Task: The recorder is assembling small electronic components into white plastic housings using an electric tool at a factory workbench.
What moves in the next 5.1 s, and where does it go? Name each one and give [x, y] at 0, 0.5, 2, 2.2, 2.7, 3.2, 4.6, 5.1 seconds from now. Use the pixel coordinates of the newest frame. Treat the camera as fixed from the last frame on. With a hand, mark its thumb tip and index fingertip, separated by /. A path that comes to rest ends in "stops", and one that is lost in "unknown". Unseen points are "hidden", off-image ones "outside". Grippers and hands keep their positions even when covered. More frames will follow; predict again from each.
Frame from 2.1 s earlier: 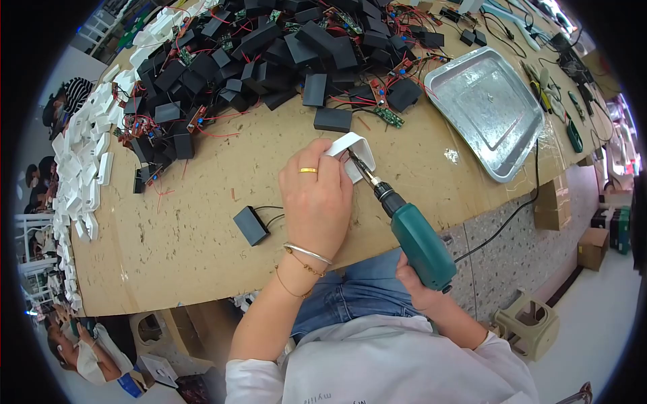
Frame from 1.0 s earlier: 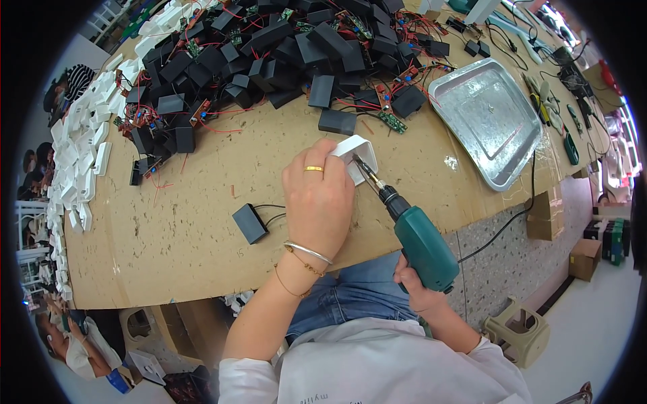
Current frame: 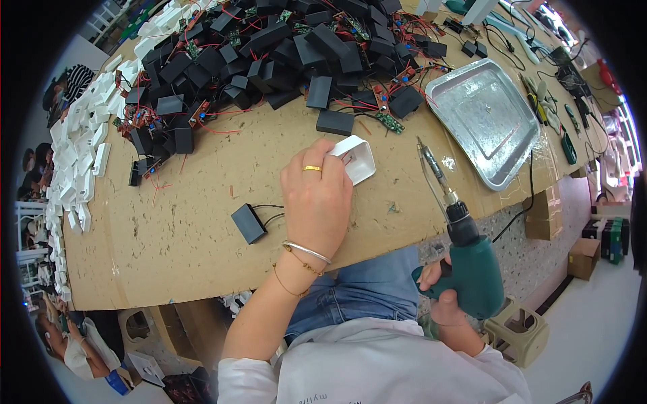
green soldering gun: [471, 261] [475, 258] [506, 135] [499, 124] [498, 134] [490, 130] [474, 125] [474, 125]
white plastic housing: hidden hidden hidden hidden hidden hidden [281, 178] [243, 174]
black box module with wires: [335, 123] [335, 123] [335, 123] [335, 123] [335, 123] [335, 123] [335, 123] [361, 169]
right hand: [441, 302]/[435, 263] [449, 297]/[445, 245] [501, 145]/[521, 140] [501, 139]/[514, 131] [503, 153]/[517, 138] [499, 152]/[513, 133] [371, 118]/[376, 110] [377, 135]/[391, 126]

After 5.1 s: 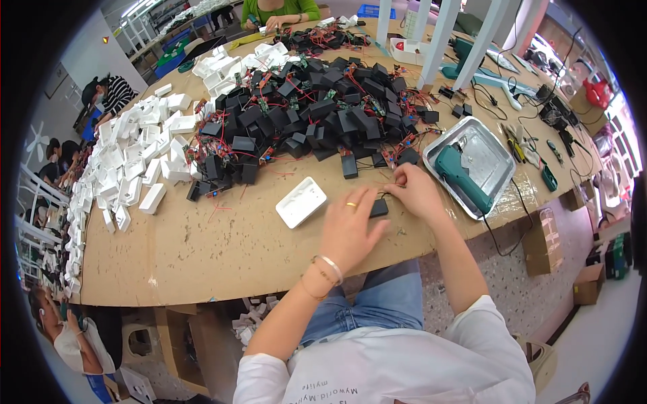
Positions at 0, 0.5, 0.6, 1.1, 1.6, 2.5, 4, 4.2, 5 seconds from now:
green soldering gun: [458, 172] [458, 172] [458, 172] [458, 172] [458, 172] [458, 172] [458, 267] [442, 281] [421, 269]
white plastic housing: [301, 202] [301, 202] [301, 202] [301, 202] [301, 202] [351, 208] [364, 207] [364, 207] hidden
black box module with wires: [377, 208] [363, 198] [361, 206] [349, 259] [321, 257] [283, 253] [294, 252] stops
left hand: [376, 220]/[369, 193] [378, 220]/[365, 201] [374, 214]/[365, 197] [359, 212]/[376, 217] [341, 226]/[351, 231] [350, 217]/[347, 212] [358, 221]/[356, 218] [358, 222]/[355, 218] unknown
right hand: [388, 184]/[398, 178] [378, 209]/[377, 207] [371, 216]/[369, 211] [359, 250]/[365, 203] [355, 201]/[350, 195] [376, 220]/[376, 196] [444, 296]/[440, 267] [421, 300]/[426, 279] [404, 288]/[410, 274]

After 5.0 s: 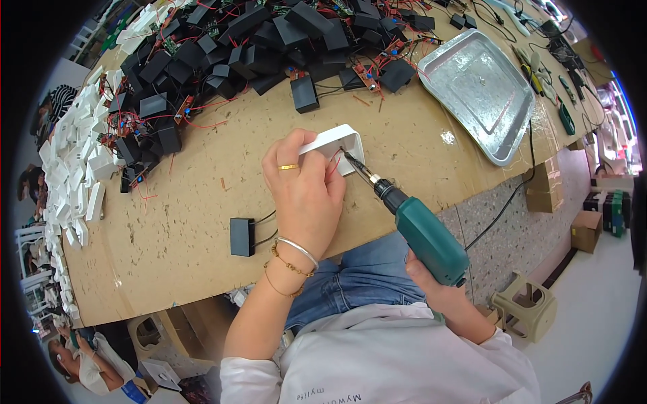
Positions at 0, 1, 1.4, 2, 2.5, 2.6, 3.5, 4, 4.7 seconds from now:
green soldering gun: [425, 234] [554, 190] [635, 233] [443, 261] [426, 236] [425, 234] [424, 232] [427, 233] [428, 236]
right hand: [402, 265]/[409, 240] [517, 251]/[534, 177] [580, 187]/[627, 162] [416, 285]/[422, 254] [404, 278]/[407, 246] [406, 275]/[406, 250] [399, 277]/[404, 243] [408, 278]/[406, 244] [403, 279]/[409, 241]

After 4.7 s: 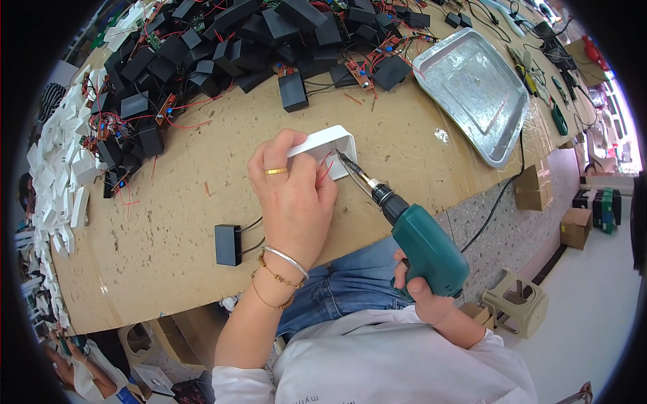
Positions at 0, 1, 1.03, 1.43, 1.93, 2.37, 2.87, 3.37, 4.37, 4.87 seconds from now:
green soldering gun: [426, 243] [436, 252] [438, 253] [447, 265] [448, 266] [449, 263] [439, 268] [420, 249] [419, 235] [420, 233]
white plastic housing: [326, 153] [326, 153] [325, 153] [325, 153] [317, 157] [316, 146] [332, 147] stops
right hand: [397, 285]/[402, 245] [404, 293]/[405, 248] [406, 294]/[406, 247] [416, 311]/[414, 250] [419, 312]/[419, 250] [428, 311]/[416, 253] [411, 308]/[409, 266] [389, 287]/[399, 248] [392, 271]/[397, 244] [389, 271]/[396, 246]

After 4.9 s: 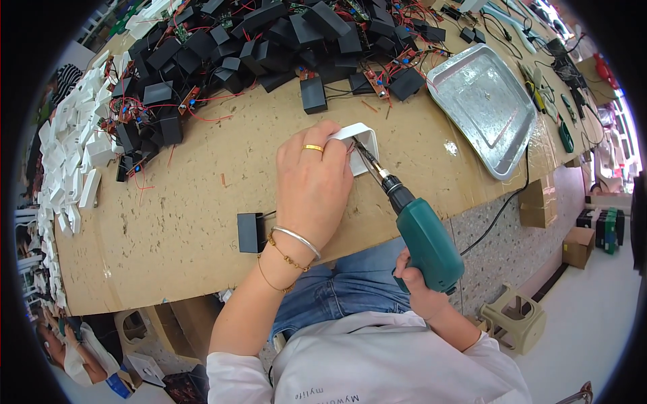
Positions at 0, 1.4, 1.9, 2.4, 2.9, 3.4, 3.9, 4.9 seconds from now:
green soldering gun: [425, 238] [466, 262] [486, 248] [496, 231] [512, 185] [523, 183] [541, 171] [544, 154]
white plastic housing: [352, 148] [353, 149] [349, 153] [245, 192] [203, 317] hidden hidden hidden
white plastic housing: [90, 188] [90, 188] [90, 188] [90, 188] [90, 188] [90, 188] [98, 186] [115, 182]
left hand: [343, 158]/[340, 150] [342, 159]/[340, 152] [348, 173]/[340, 153] [252, 218]/[226, 171] [215, 330]/[199, 315] [120, 335]/[129, 335] [200, 348]/[205, 352] [126, 194]/[105, 188]
right hand: [393, 272]/[401, 250] [436, 311]/[425, 254] [465, 287]/[452, 239] [478, 259]/[468, 223] [505, 193]/[484, 173] [519, 180]/[507, 161] [550, 157]/[530, 135] [524, 165]/[517, 166]

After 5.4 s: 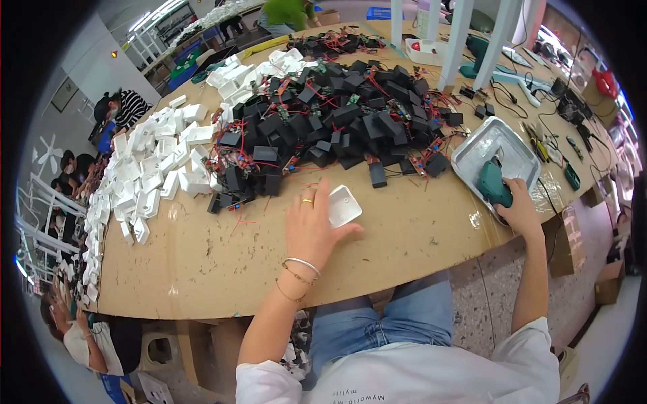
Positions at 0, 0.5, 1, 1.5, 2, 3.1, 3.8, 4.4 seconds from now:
green soldering gun: [493, 183] [493, 182] [500, 189] [500, 189] [500, 189] [500, 189] [495, 180] [493, 297]
white plastic housing: [342, 207] [345, 217] [358, 221] [343, 222] [343, 222] [387, 222] [393, 224] [401, 225]
black box module with wires: [377, 175] [377, 175] [377, 175] [388, 263] hidden [309, 258] [312, 257] [317, 256]
left hand: [354, 227]/[323, 179] [346, 212]/[336, 185] [350, 233]/[352, 207] [410, 198]/[425, 180] [400, 211]/[412, 211] [387, 230]/[381, 230] [389, 236]/[383, 236] [391, 238]/[388, 237]
right hand: [501, 206]/[505, 180] [503, 199]/[506, 172] [419, 176]/[415, 158] [403, 219]/[405, 207] [410, 234]/[412, 207] [402, 230]/[403, 209] [498, 197]/[511, 177] [467, 315]/[469, 296]

